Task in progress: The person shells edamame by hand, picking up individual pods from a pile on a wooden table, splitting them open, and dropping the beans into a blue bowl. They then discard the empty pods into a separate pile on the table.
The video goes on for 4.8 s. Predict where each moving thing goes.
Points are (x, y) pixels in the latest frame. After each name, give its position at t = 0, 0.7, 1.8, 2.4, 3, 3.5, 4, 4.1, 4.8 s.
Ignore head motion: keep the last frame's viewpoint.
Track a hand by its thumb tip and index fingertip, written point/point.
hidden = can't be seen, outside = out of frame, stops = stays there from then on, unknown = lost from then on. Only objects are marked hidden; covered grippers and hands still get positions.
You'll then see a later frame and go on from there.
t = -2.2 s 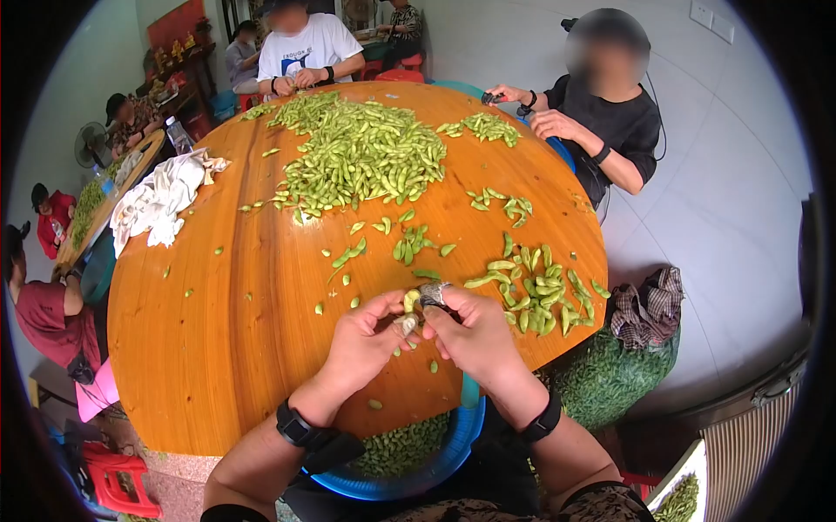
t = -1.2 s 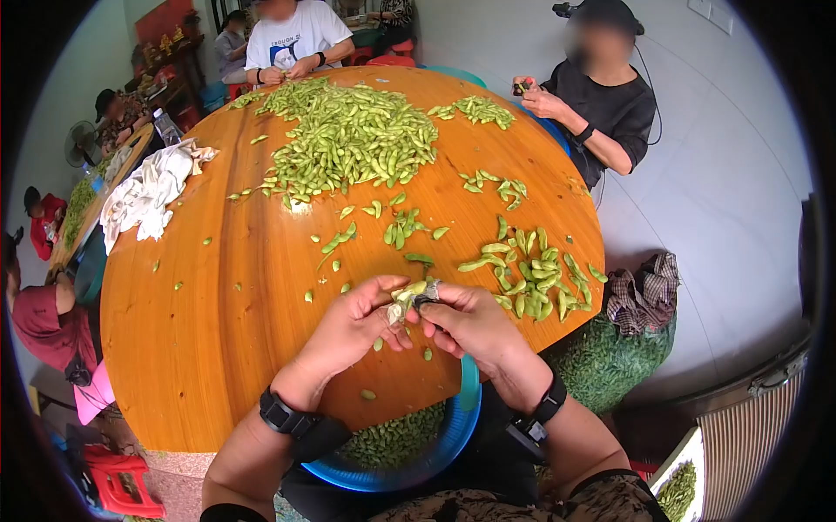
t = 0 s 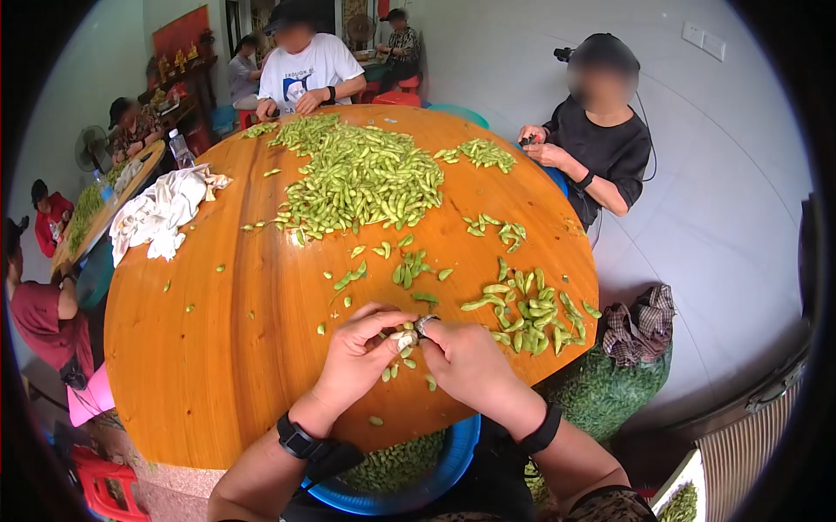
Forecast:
small shelling knife with teal handle: (426, 326) (423, 336) (491, 307) (521, 329) (479, 363) (444, 350) (489, 356) (495, 354) (477, 343)
plump light green edamame pod: (409, 329) (408, 335) (473, 313) hidden hidden hidden hidden hidden hidden
curved green edamame pod: (423, 298) (423, 298) (423, 298) (430, 299) (382, 331) (382, 331) (451, 327) stops
left hand: (406, 338)/(414, 312) (401, 350)/(410, 320) (376, 343)/(401, 330) (427, 335)/(440, 320) (386, 387)/(398, 372) (353, 336)/(361, 317) (443, 332)/(449, 320) (438, 297)/(443, 285) (446, 340)/(455, 334)
right hand: (428, 343)/(430, 339) (420, 350)/(422, 359) (487, 323)/(480, 315) (521, 339)/(522, 332) (483, 375)/(487, 369) (450, 373)/(447, 359) (491, 370)/(490, 363) (497, 368)/(499, 363) (473, 355)/(467, 362)

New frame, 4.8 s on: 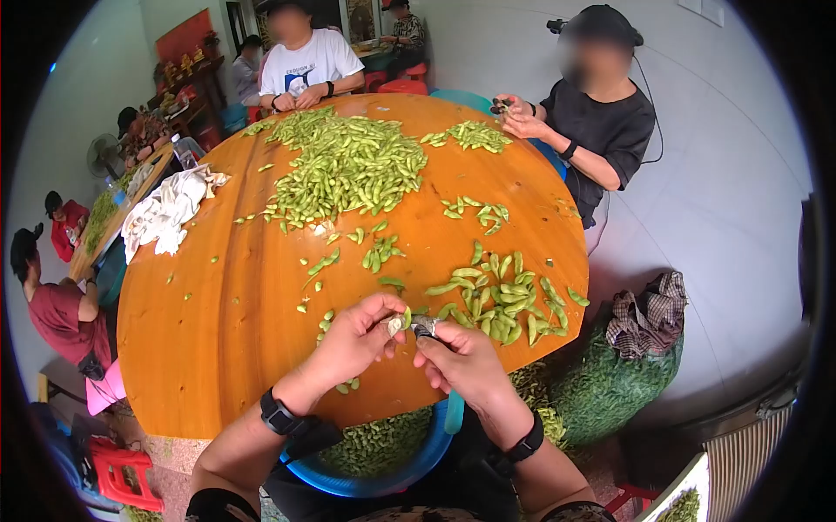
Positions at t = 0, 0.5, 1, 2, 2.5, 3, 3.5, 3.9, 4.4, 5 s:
small shelling knife with teal handle: (426, 329) (407, 342) (408, 338) (420, 339) (484, 317) (488, 317) (473, 313) (416, 318) (398, 315) (403, 323)
small green edamame pod: (406, 318) (391, 335) (393, 337) (401, 335) hidden hidden hidden hidden hidden hidden
short green edamame pod: hidden hidden hidden hidden hidden hidden (394, 276) (398, 317) (384, 314) (389, 318)
left hand: (396, 324)/(406, 318) (379, 351)/(389, 328) (379, 347)/(389, 326) (377, 349)/(387, 334) (319, 269)/(314, 265) (389, 288)/(400, 278) (375, 281)/(381, 275) (384, 329)/(400, 309) (377, 329)/(384, 312) (382, 332)/(387, 309)
right hand: (421, 341)/(415, 348) (399, 355)/(391, 347) (397, 351)/(391, 340) (418, 351)/(415, 342) (483, 328)/(489, 329) (486, 330)/(493, 331) (473, 331)/(473, 324) (410, 330)/(404, 333) (396, 326)/(389, 331) (398, 337)/(393, 331)

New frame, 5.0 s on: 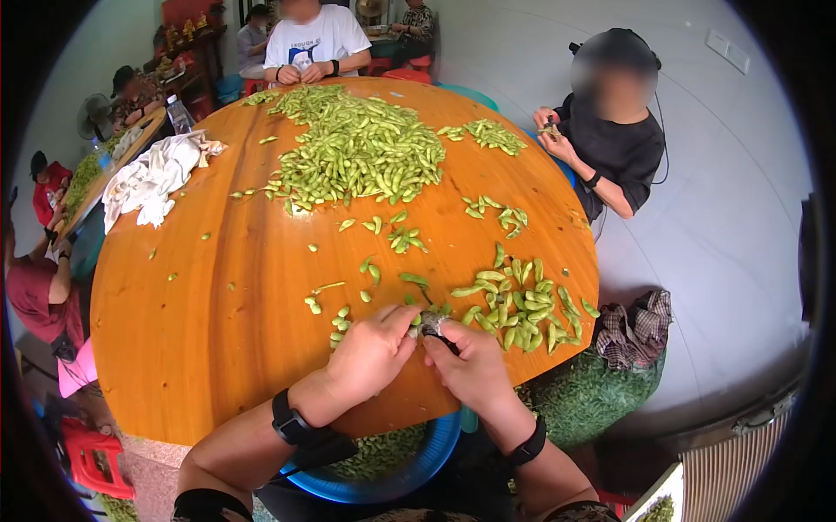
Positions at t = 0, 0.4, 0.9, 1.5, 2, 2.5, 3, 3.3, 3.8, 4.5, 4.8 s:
small shelling knife with teal handle: (434, 326) (435, 321) (435, 319) (491, 318) (464, 311) (434, 315) (429, 319) (431, 319) (429, 329) (430, 338) (513, 310)
slim green edamame pod: (375, 273) (375, 273) (375, 273) (375, 273) (391, 287) (409, 303) (413, 308) (412, 315) (413, 328) (412, 333) (441, 340)
left hand: (410, 335)/(418, 310) (407, 333)/(416, 313) (411, 325)/(421, 312) (362, 333)/(373, 328) (361, 274)/(377, 262) (395, 314)/(411, 297) (395, 322)/(413, 305) (398, 324)/(414, 311) (397, 340)/(414, 313) (399, 341)/(414, 330) (380, 330)/(393, 321)
right hand: (428, 341)/(422, 334) (430, 331)/(422, 331) (427, 331)/(417, 327) (486, 327)/(483, 311) (462, 329)/(457, 319) (429, 328)/(424, 341) (422, 333)/(412, 332) (425, 333)/(415, 331) (422, 338)/(418, 344) (422, 354)/(417, 343) (506, 321)/(509, 319)

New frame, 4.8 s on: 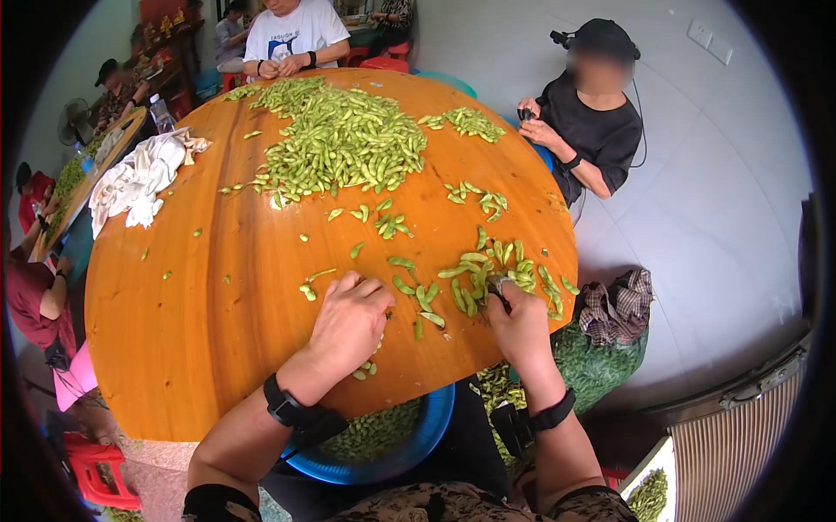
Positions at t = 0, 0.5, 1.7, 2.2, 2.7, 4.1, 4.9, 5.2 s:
small shelling knife with teal handle: (498, 288) (441, 321) (456, 306) (417, 301) (414, 306) (493, 297) stops
tiny green edamame pod: (355, 251) (355, 251) (343, 233) (400, 290) (399, 295) hidden hidden hidden
handful of shelled beans: (367, 355) (367, 355) (367, 355) (367, 355) (367, 355) (367, 355) (380, 355) (385, 410)
left hand: (375, 312)/(387, 303) (409, 337)/(423, 313) (354, 257)/(349, 252) (385, 304)/(395, 289) (385, 318)/(393, 291) (254, 331)/(253, 314) (394, 359)/(399, 346) (387, 412)/(398, 402)
right hand: (492, 299)/(494, 297) (437, 327)/(449, 327) (455, 326)/(450, 314) (411, 315)/(404, 320) (405, 318)/(399, 316) (494, 301)/(488, 306) (492, 301)/(485, 302) (487, 310)/(483, 307)

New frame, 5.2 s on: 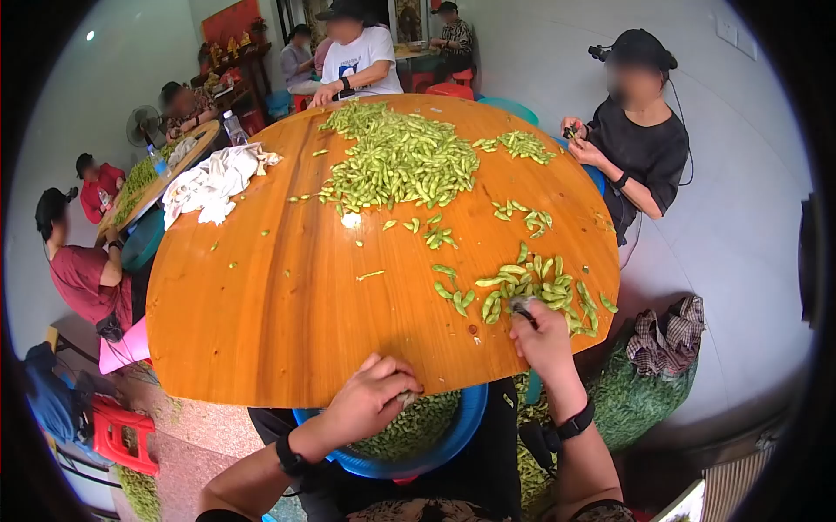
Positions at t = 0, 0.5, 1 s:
small shelling knife with teal handle: (522, 308) (481, 280) (498, 276)
left hand: (406, 400)/(417, 391) (393, 399)/(401, 389) (437, 246)/(434, 238)
right hand: (516, 317)/(513, 314) (489, 297)/(487, 293) (504, 290)/(502, 285)

